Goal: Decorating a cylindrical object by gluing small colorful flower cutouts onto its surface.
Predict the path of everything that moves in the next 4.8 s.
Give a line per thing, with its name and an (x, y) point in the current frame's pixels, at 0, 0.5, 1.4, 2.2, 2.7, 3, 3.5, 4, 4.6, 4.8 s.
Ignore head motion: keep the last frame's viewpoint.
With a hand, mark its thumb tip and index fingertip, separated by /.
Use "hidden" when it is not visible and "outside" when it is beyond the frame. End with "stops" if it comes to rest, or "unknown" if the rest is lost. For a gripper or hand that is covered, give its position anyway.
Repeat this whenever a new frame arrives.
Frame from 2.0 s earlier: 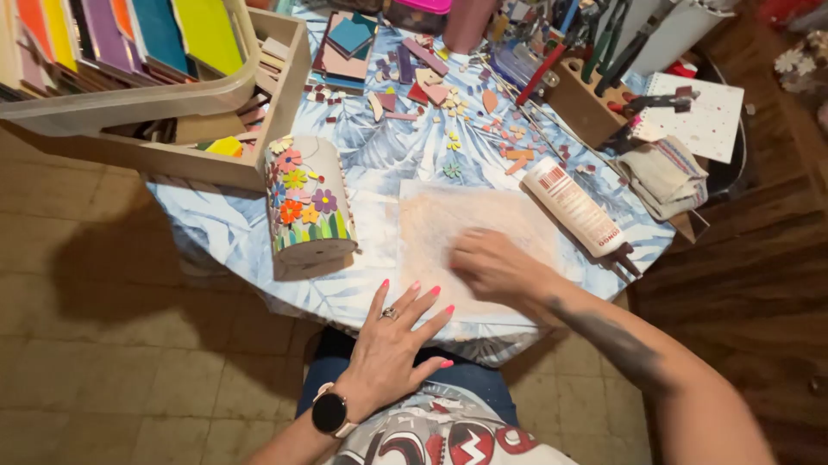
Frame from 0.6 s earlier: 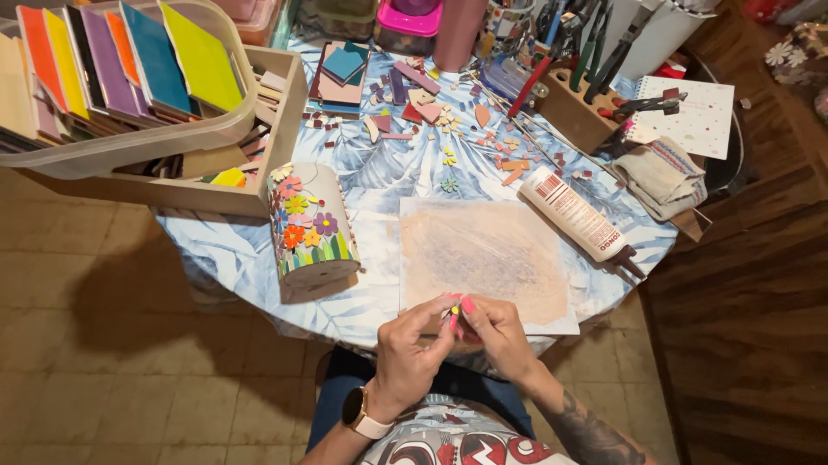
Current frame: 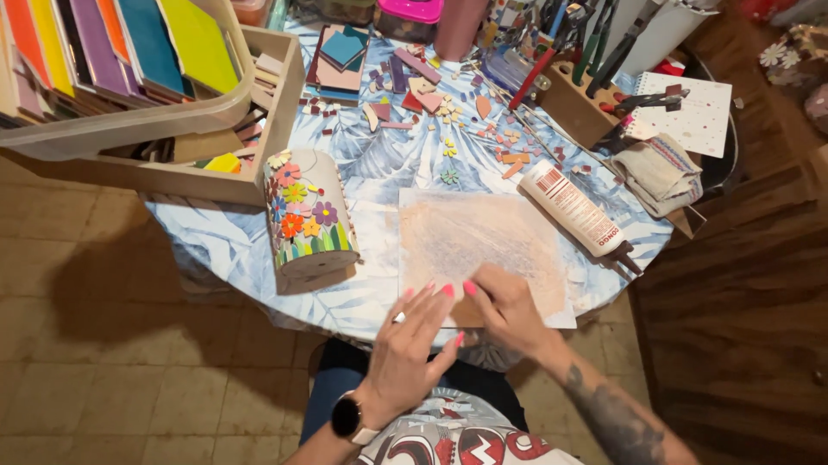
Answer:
left hand: (463, 338)/(458, 295) (451, 370)/(446, 314) (454, 376)/(447, 317) (467, 357)/(449, 297) (460, 306)/(467, 282) (463, 307)/(468, 282) (464, 310)/(472, 289) (452, 315)/(462, 287) (424, 355)/(416, 325) (423, 357)/(417, 326)
right hand: (468, 284)/(474, 299) (426, 234)/(429, 235) (568, 308)/(561, 310) (521, 314)/(547, 299) (471, 288)/(471, 309) (475, 288)/(472, 310) (473, 294)/(477, 321) (460, 305)/(456, 323) (457, 323)/(461, 324) (415, 293)/(424, 293)

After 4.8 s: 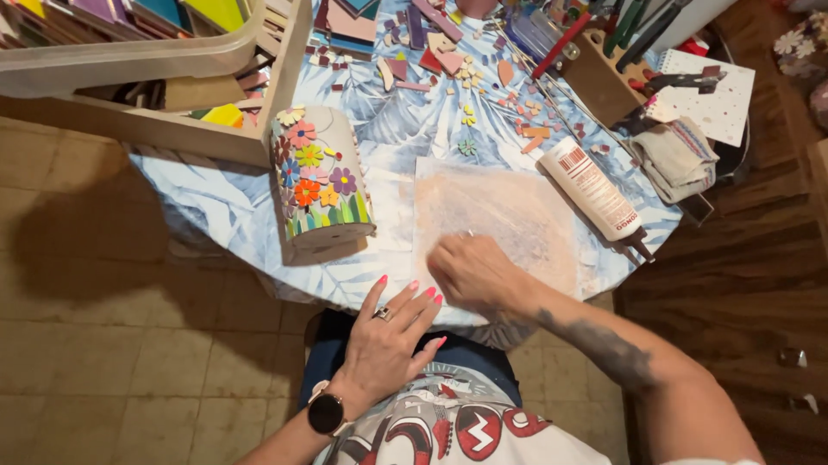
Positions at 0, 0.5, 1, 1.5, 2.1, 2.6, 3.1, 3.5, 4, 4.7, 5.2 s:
left hand: (444, 337)/(439, 305) (464, 300)/(461, 263) (476, 293)/(489, 282) (476, 294)/(481, 283) (453, 343)/(451, 308) (462, 327)/(468, 286) (492, 272)/(497, 248) (501, 262)/(506, 242) (503, 265)/(514, 238) (490, 275)/(504, 249) (485, 283)/(495, 261)
right hand: (434, 270)/(442, 270) (498, 284)/(507, 290) (489, 282)/(498, 301) (491, 285)/(495, 304) (419, 242)/(429, 247) (526, 267)/(508, 256) (506, 257)/(493, 277) (522, 249)/(502, 273) (519, 256)/(503, 260) (505, 265)/(503, 279) (499, 272)/(488, 284)

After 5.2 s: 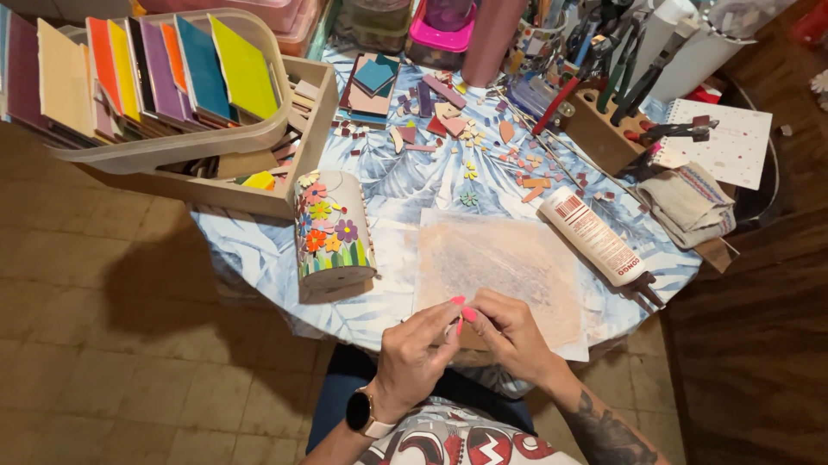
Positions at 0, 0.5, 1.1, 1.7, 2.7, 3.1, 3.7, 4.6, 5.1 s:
small yellow petal piece: (459, 312) (450, 316) hidden hidden (477, 340) (471, 346) hidden hidden hidden
white glue bottle: (594, 238) (594, 238) (594, 238) (594, 238) (594, 238) (594, 238) (594, 238) (584, 235) (688, 235)
left hand: (456, 324)/(461, 303) (445, 327)/(453, 305) (458, 366)/(448, 332) (450, 397)/(448, 344) (473, 354)/(483, 327) (480, 363)/(486, 315) (464, 347)/(473, 349) (467, 345)/(466, 338) (456, 322)/(454, 311)
right hand: (469, 314)/(464, 326) (457, 315)/(461, 340) (476, 327)/(478, 330) (458, 330)/(470, 331) (482, 338)/(483, 360) (477, 342)/(466, 355) (480, 343)/(472, 324) (581, 265)/(612, 252) (646, 295)/(649, 210)

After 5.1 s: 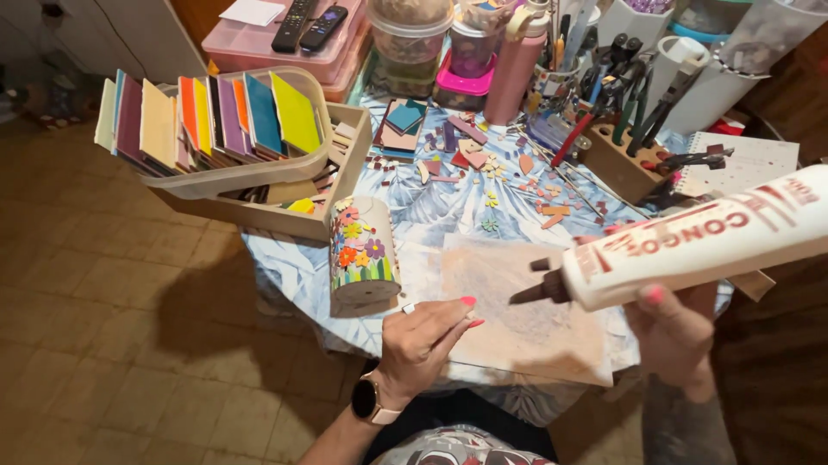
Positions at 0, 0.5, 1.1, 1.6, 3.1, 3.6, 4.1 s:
small yellow petal piece: hidden hidden hidden hidden (404, 225) (358, 215) (359, 215)
white glue bottle: (692, 243) (650, 266) (656, 276) (667, 240) (609, 249) stops
left hand: (474, 320)/(472, 310) (470, 320)/(474, 313) (477, 325)/(475, 319) (482, 334)/(478, 328) (348, 291)/(363, 271) (340, 243)/(343, 219) (342, 240)/(348, 224)
right hand: (649, 294)/(653, 220) (591, 311)/(628, 245) (586, 322)/(616, 260) (609, 296)/(629, 246) (415, 226)/(408, 221) (371, 219)/(363, 211) (375, 222)/(367, 210)

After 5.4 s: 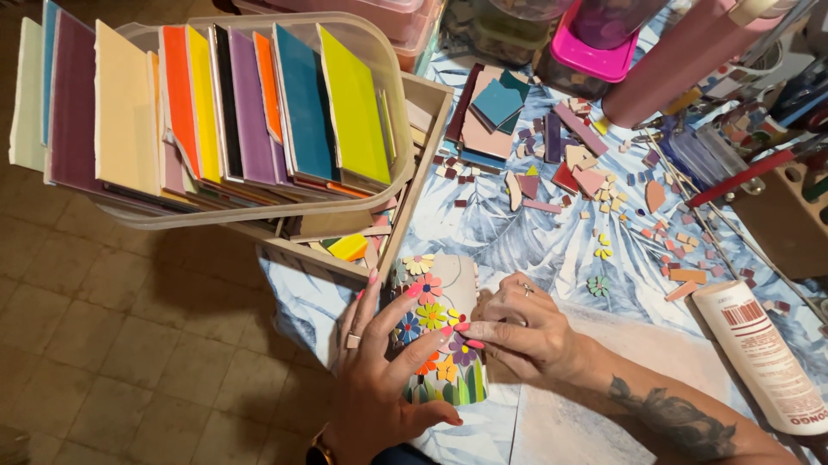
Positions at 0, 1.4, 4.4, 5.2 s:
left hand: (460, 423)/(445, 336) (462, 420)/(445, 335) outside outside
right hand: (482, 343)/(464, 326) (483, 346)/(466, 329) (637, 255)/(628, 250) (600, 236)/(615, 236)

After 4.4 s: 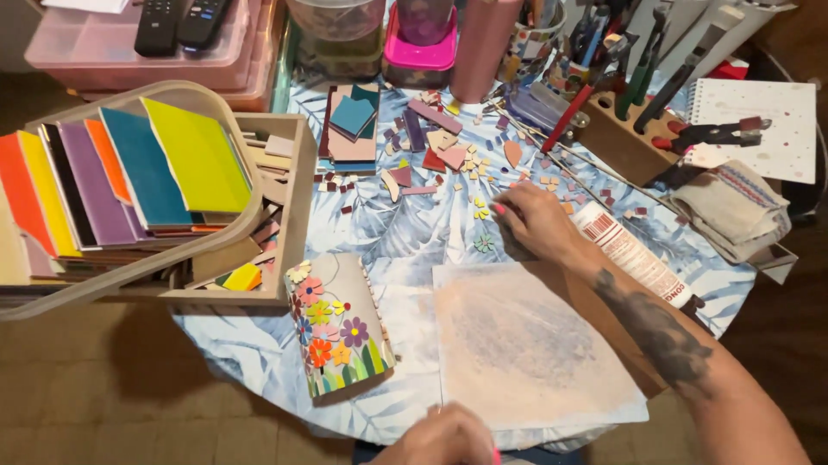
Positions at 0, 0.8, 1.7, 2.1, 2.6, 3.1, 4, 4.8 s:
small yellow petal piece: hidden hidden hidden (487, 214) (487, 214) (496, 263) (519, 393) hidden
left hand: outside/(487, 458) outside/(511, 463) (523, 396)/(507, 361) (499, 390)/(492, 368) (496, 373)/(490, 353) (495, 376)/(488, 354) (521, 424)/(513, 429) (494, 420)/(499, 434)
right hand: (497, 205)/(493, 203) (475, 200)/(488, 196) (522, 287)/(532, 295) (504, 223)/(504, 228) (492, 206)/(491, 204) (488, 218)/(492, 213) (535, 422)/(543, 412) (524, 407)/(536, 427)

